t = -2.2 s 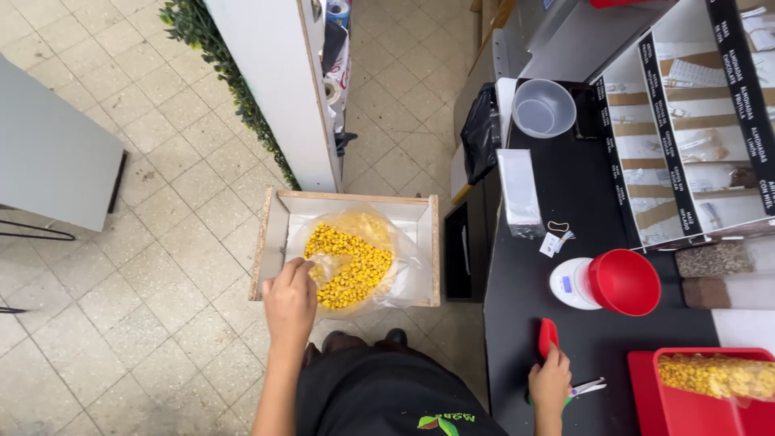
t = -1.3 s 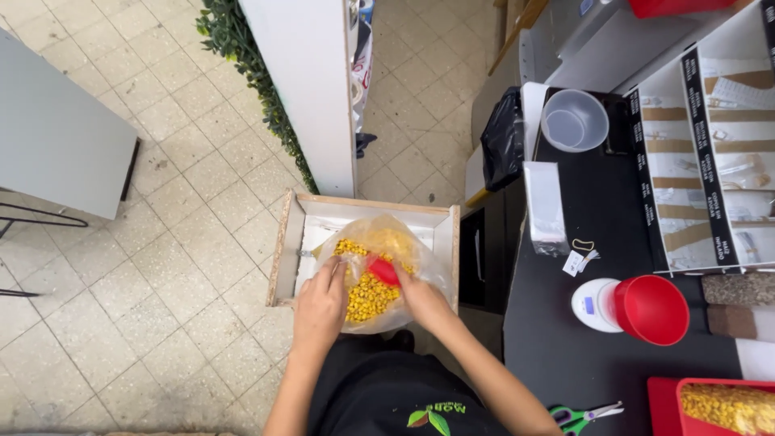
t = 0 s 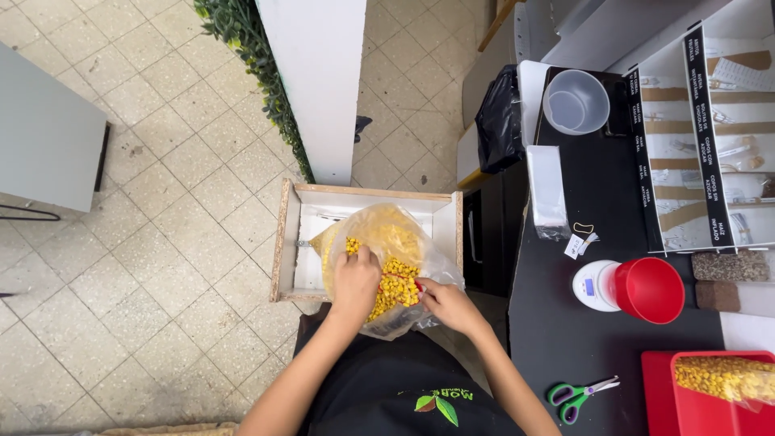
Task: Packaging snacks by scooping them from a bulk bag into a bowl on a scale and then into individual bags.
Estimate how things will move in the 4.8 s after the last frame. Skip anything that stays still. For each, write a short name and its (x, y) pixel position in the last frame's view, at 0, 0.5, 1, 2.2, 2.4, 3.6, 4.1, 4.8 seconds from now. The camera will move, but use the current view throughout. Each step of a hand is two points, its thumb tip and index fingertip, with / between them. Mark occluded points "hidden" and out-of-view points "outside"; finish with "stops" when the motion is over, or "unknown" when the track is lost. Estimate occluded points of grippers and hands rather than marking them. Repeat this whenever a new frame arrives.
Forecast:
small clear snack bag: (373, 262) (384, 272) (385, 270) (390, 268) stops
left hand: (367, 267)/(369, 264) (380, 277)/(384, 275) (376, 281)/(383, 273) (387, 281)/(397, 267) (383, 280)/(399, 256) (392, 281)/(397, 258) (398, 287)/(400, 256) (390, 276)/(402, 258)
right hand: (421, 295)/(411, 282) (429, 297)/(419, 281) (425, 296)/(419, 275) (418, 290)/(416, 271) (427, 287)/(421, 266) (425, 288)/(422, 264) (420, 280)/(420, 266) (418, 278)/(418, 266)

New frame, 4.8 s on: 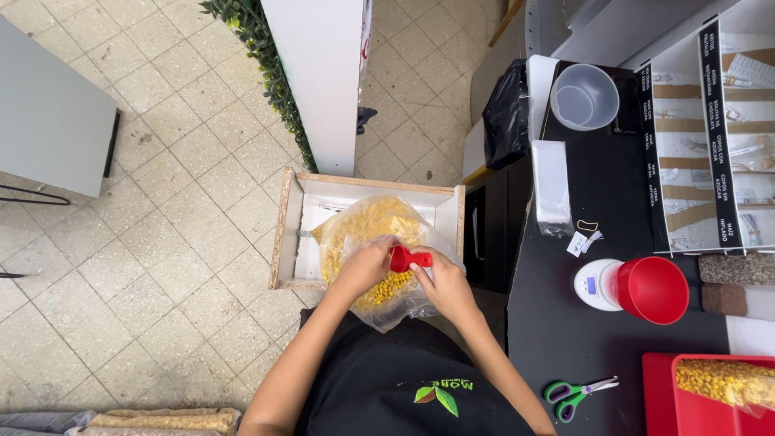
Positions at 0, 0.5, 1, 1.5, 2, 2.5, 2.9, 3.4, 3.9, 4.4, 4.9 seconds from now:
red plastic scoop: (407, 259) (443, 267) (458, 278) (474, 297) (483, 299) (487, 297) (489, 294) (486, 285) (467, 265) (430, 284) (418, 262)
small clear snack bag: (387, 258) (377, 248) (365, 248) hidden hidden hidden hidden hidden hidden hidden hidden
left hand: (386, 263)/(398, 246) (377, 258)/(384, 255) (401, 282)/(392, 271) (416, 314)/(401, 306) (347, 364)/(341, 380) (252, 359)/(257, 348) (345, 368)/(353, 371) (317, 332)/(312, 329) (386, 299)/(392, 292) (371, 307)/(362, 301) (326, 262)/(338, 244)
right hand: (413, 266)/(413, 254) (455, 268)/(451, 264) (476, 280)/(470, 274) (490, 298)/(485, 292) (502, 302)/(496, 296) (509, 296)/(500, 291) (509, 294)/(502, 288) (506, 286)/(499, 282) (497, 269)/(492, 262) (432, 291)/(430, 286) (421, 268)/(419, 263)

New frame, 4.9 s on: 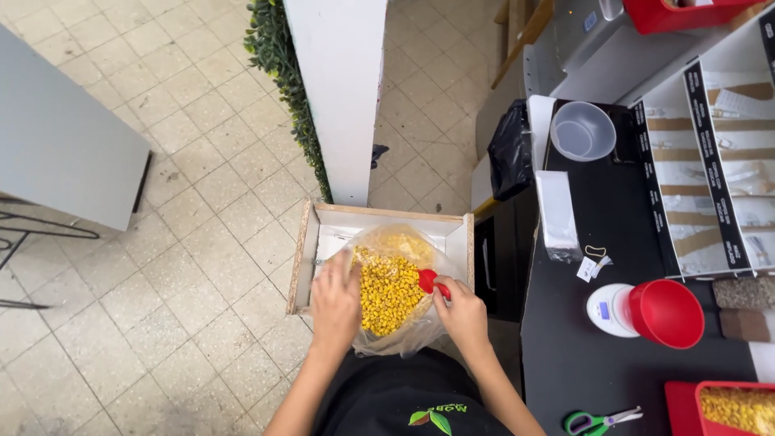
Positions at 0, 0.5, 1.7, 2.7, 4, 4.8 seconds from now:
red plastic scoop: (432, 283) (413, 287) (403, 287) (418, 291) (420, 286) (413, 289)
small clear snack bag: hidden (372, 261) (369, 277) (398, 288) (403, 288) (374, 285)
left hand: (346, 284)/(357, 266) (374, 254)/(366, 259) (368, 288)/(371, 267) (396, 301)/(401, 276) (401, 295)/(407, 276) (371, 280)/(375, 279)
right hand: (436, 290)/(434, 284) (418, 295)/(412, 288) (419, 287)/(411, 284) (434, 308)/(430, 294) (424, 289)/(431, 286) (417, 287)/(416, 282)

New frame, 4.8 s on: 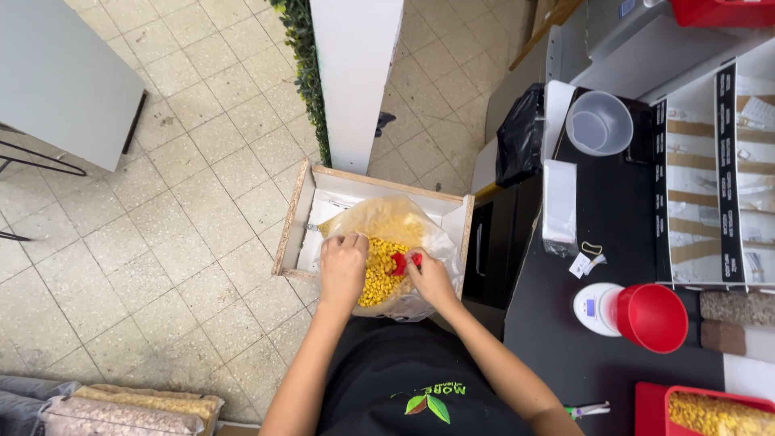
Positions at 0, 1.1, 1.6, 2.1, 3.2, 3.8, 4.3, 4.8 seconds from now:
red plastic scoop: (402, 263) (406, 270) (420, 269) (410, 268) (405, 254) (414, 274) (393, 245) (383, 271)
small clear snack bag: (362, 254) (360, 244) (376, 251) (378, 255) (387, 254) (377, 250) (364, 244) (362, 242)
left hand: (359, 249)/(364, 248) (348, 244)/(362, 231) (372, 249)/(386, 247) (369, 255)/(384, 246) (380, 254)/(393, 246) (375, 250)/(392, 240) (358, 243)/(370, 229) (358, 238)/(371, 222)
right hand: (406, 261)/(405, 256) (426, 286)/(416, 274) (455, 286)/(439, 273) (430, 282)/(417, 267) (413, 256)/(422, 256) (431, 271)/(432, 273) (413, 270)/(404, 253) (407, 280)/(396, 270)

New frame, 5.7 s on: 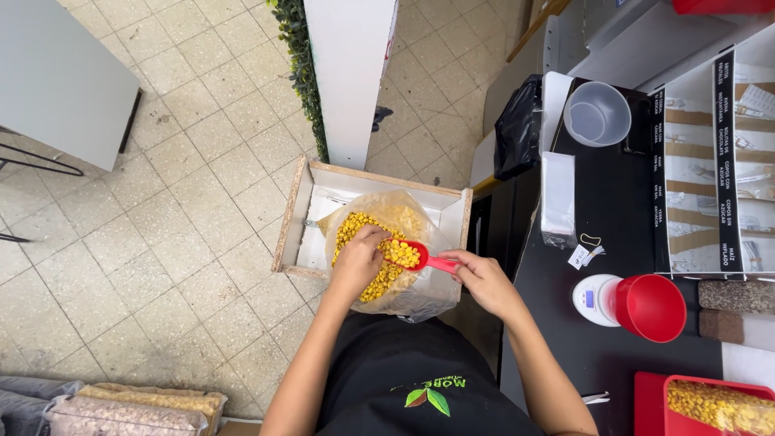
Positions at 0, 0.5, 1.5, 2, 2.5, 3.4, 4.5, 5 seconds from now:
red plastic scoop: (419, 257) (409, 252) (390, 258) (393, 258) (435, 260) (423, 250) hidden (384, 243)
small clear snack bag: (381, 249) (389, 250) (367, 235) (371, 235) (377, 239) (383, 245) (404, 263) (454, 279)
left hand: (375, 254)/(390, 237) (378, 253)/(394, 239) (365, 235)/(377, 218) (368, 237)/(380, 221) (371, 243)/(385, 228) (374, 249)/(390, 233) (402, 244)/(424, 244) (471, 292)/(474, 274)
right hand: (461, 269)/(439, 257) (423, 267)/(423, 258) (405, 264)/(400, 257) (419, 260)/(410, 254) (476, 266)/(462, 257) (448, 259)/(443, 255) (379, 280)/(396, 251) (420, 294)/(433, 275)

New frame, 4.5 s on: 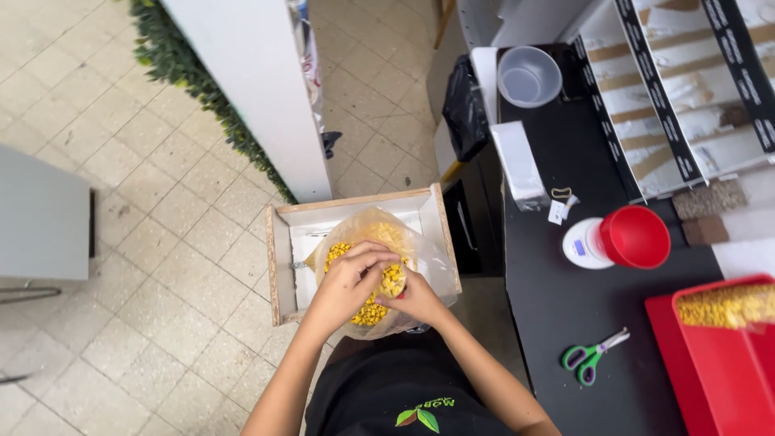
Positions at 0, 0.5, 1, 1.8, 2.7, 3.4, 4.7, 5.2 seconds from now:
small clear snack bag: (390, 279) (441, 278) (554, 304) (628, 317) (639, 269) (655, 279) (660, 229) (666, 227)
left hand: (379, 265)/(399, 258) (457, 288)/(454, 270) (595, 296)/(593, 296) (680, 320)/(681, 317) (696, 264)/(694, 266) (695, 257)/(705, 251) (641, 227)/(651, 218) (643, 228)/(656, 217)
right hand: (374, 301)/(381, 268) (416, 301)/(423, 278) (513, 313)/(526, 295) (577, 320)/(587, 305) (593, 274)/(599, 266) (595, 284)/(606, 271) (646, 230)/(669, 215) (654, 229)/(678, 215)

